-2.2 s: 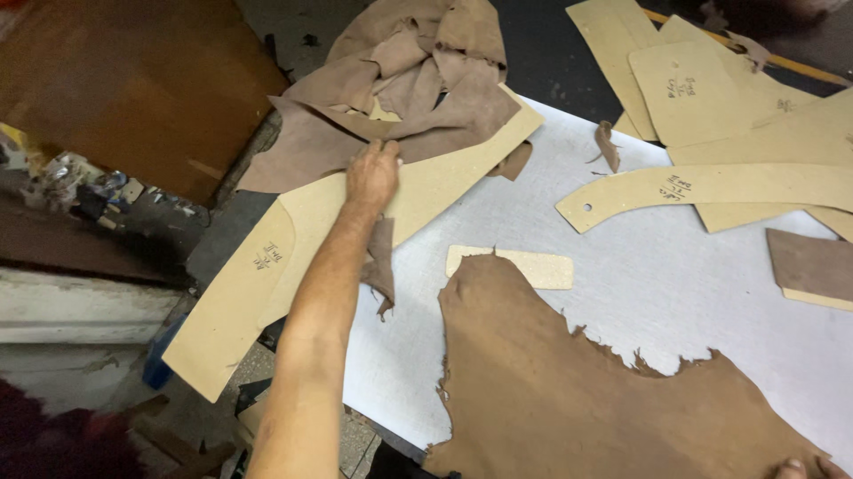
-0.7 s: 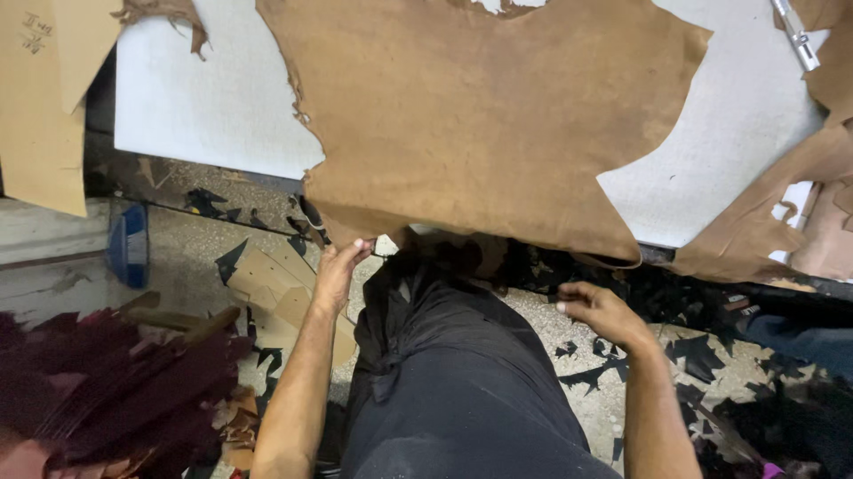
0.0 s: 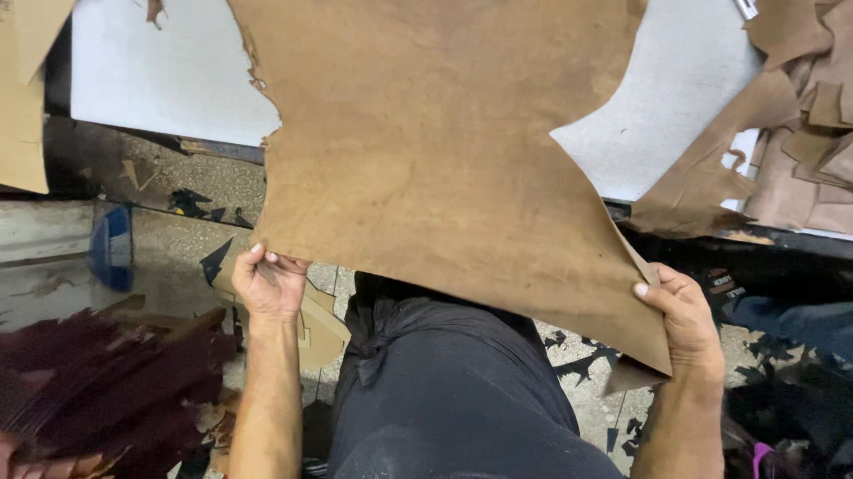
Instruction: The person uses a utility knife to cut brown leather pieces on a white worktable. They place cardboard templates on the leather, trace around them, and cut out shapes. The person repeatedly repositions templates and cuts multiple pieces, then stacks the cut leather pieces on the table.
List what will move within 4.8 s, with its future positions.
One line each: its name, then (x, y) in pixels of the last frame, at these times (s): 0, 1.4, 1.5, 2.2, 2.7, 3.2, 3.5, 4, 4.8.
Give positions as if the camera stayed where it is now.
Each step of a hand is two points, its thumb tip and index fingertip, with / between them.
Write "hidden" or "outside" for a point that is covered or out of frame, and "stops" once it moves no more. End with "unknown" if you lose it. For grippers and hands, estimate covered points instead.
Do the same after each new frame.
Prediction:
large brown leather hide: (433, 120) (446, 128) (434, 115) (395, 57) stops
large tapered cardboard template: (37, 27) (37, 27) (37, 27) (37, 27) outside outside outside (388, 56) (399, 65)
left hand: (258, 246)/(265, 244) (287, 251)/(293, 265) (291, 249)/(299, 264) (142, 66)/(134, 57) outside outside (127, 107)/(139, 106) (228, 42)/(222, 19) (216, 20)/outside
right hand: (640, 285)/(630, 271) (676, 254)/(657, 258) (657, 263)/(644, 269) (532, 201)/(552, 199) (508, 292)/(525, 283) (484, 282)/(501, 271) (429, 250)/(446, 238) (474, 230)/(482, 236) (498, 200)/(516, 194)

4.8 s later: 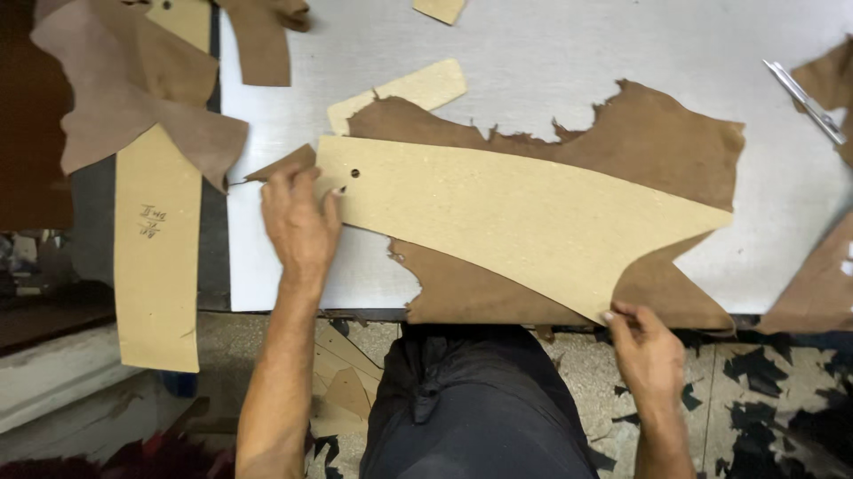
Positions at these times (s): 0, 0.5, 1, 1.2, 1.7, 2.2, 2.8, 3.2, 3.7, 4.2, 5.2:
large brown leather hide: (586, 160) (586, 160) (603, 150) (621, 147) (584, 158) (525, 231) (550, 217) (568, 215) (569, 208) (516, 228) (516, 228)
large tapered cardboard template: (520, 220) (512, 216) (512, 216) (512, 216) (506, 220) (458, 129) (452, 120) (470, 117) (482, 121) (281, 14) (508, 165)
small rounded cardboard strip template: (403, 93) (411, 92) (337, 61) (319, 61) (318, 44) stops
left hand: (337, 194)/(319, 175) (400, 122)/(382, 79) (358, 112)/(320, 82) (322, 99)/(305, 103) (381, 134)/(362, 137) (286, 98)/(268, 99) (468, 210)/(448, 168) (469, 200)/(439, 149) (457, 180)/(454, 140) (58, 102)/(80, 56) (509, 247)/(516, 215)
right hand: (613, 314)/(625, 303) (706, 166)/(751, 143) (709, 182)/(705, 180) (727, 181)/(721, 182) (755, 175)/(742, 183) (705, 21)/(716, 8) (753, 284)/(752, 292) (826, 229)/(852, 244) (847, 243)/outside (697, 298)/(706, 300) (623, 248)/(625, 226)

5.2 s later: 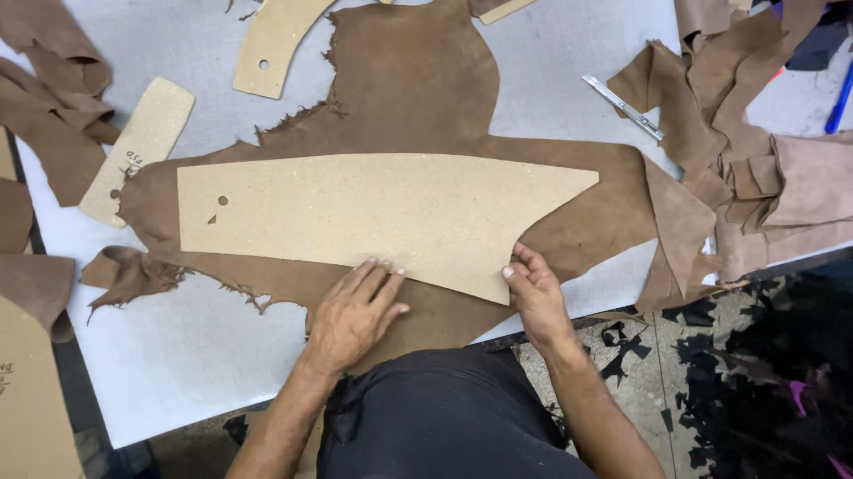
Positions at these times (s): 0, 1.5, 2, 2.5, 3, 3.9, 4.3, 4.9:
large brown leather hide: (426, 293) (426, 293) (426, 293) (426, 293) (392, 296) (400, 284) stops
large tapered cardboard template: (386, 213) (439, 200) (384, 221) (385, 207) (379, 195) (388, 194) (376, 198) (370, 205)
left hand: (399, 299)/(398, 267) (223, 261)/(209, 244) (216, 267)/(203, 238) (254, 258)/(208, 230) (289, 249)/(218, 216) (255, 256)/(208, 222) (223, 251)/(187, 222) (211, 265)/(185, 236)
right hand: (509, 269)/(510, 244) (524, 242)/(541, 223) (498, 265)/(517, 237) (529, 262)/(544, 240) (551, 278)/(559, 280) (497, 275)/(498, 263) (500, 278)/(501, 268) (502, 284)/(502, 275)

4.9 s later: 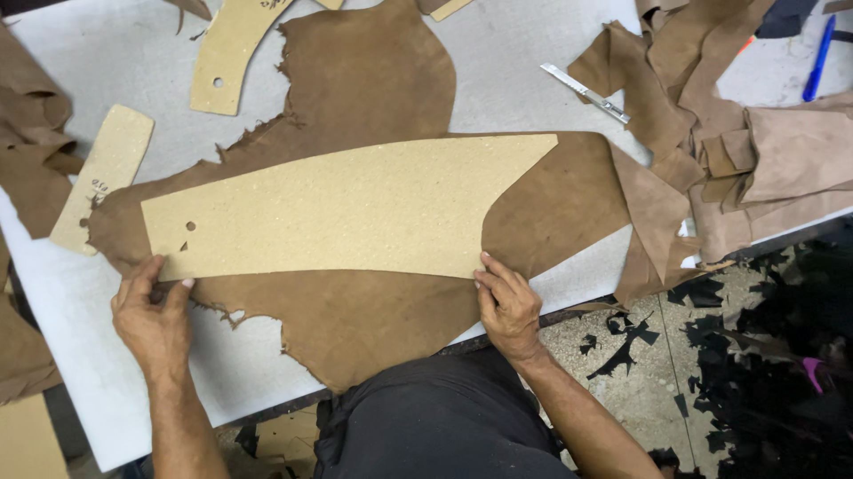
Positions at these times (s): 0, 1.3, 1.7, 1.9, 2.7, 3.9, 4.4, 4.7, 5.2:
large tapered cardboard template: (346, 213) (299, 224) (348, 222) (364, 220) (412, 209) (481, 171) (528, 183) (490, 192) (456, 184)
left hand: (190, 285)/(162, 259) (85, 282)/(64, 256) (157, 257)/(138, 233) (175, 254)/(153, 228) (216, 252)/(166, 229) (304, 271)/(296, 241) (362, 292)/(364, 268) (311, 282)/(313, 255) (228, 260)/(218, 237)
right hand: (481, 282)/(479, 273) (485, 278)/(499, 238) (502, 273)/(513, 257) (483, 290)/(491, 268) (499, 281)/(503, 265) (524, 259)/(529, 252) (526, 269)/(535, 264) (523, 270)/(534, 264) (531, 259)/(541, 246)

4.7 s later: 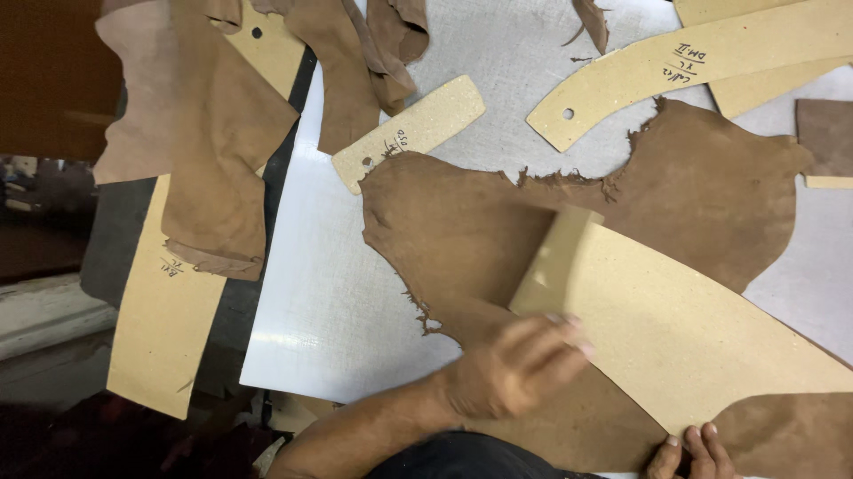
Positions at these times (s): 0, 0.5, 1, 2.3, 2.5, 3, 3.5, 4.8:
large tapered cardboard template: (660, 319) (627, 289) (600, 291) (628, 301) (628, 295) (630, 307) (617, 305) (617, 305)
silver utility knife: outside outside outside outside outside outside outside (476, 206)
left hand: (558, 373)/(575, 347) (435, 257)/(442, 233) (438, 253)/(430, 229) (424, 244)/(420, 218) (418, 241)/(418, 217) (405, 241)/(413, 223) (390, 235)/(394, 218) (557, 292)/(524, 240)
right hand: (680, 436)/(692, 436) (672, 415)/(687, 408) (654, 421)/(670, 412) (654, 428)/(670, 421) (656, 432)/(668, 424) (705, 447)/(712, 438) outside (484, 233)/(462, 222)

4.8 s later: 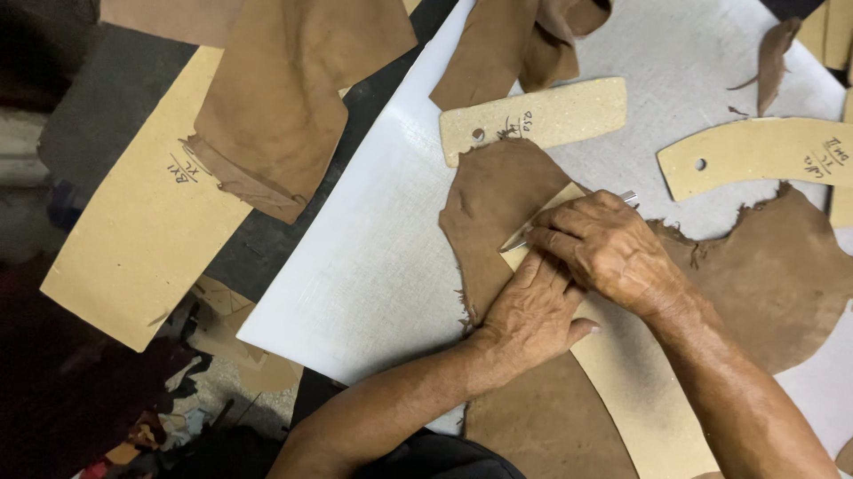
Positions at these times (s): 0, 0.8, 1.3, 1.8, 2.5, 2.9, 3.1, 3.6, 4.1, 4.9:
silver utility knife: (566, 222) (618, 231) (367, 288) (363, 271) (613, 358) (585, 345) (546, 346) (557, 342) (634, 265) (554, 213)
left hand: (595, 330)/(578, 266) (593, 321)/(576, 236) (603, 304)/(586, 219) (600, 291)/(579, 208) (596, 296)/(577, 211) (414, 303)/(414, 286) (348, 330)/(339, 314) (356, 331)/(351, 338) (96, 148)/(87, 132) (583, 334)/(583, 272)
right hand: (554, 250)/(535, 230) (615, 245)/(621, 220) (362, 291)/(375, 283) (353, 284)/(374, 273) (614, 380)/(618, 331) (589, 368)/(591, 326) (544, 375)/(547, 320) (552, 347)/(551, 319) (634, 280)/(632, 251) (555, 245)/(530, 228)

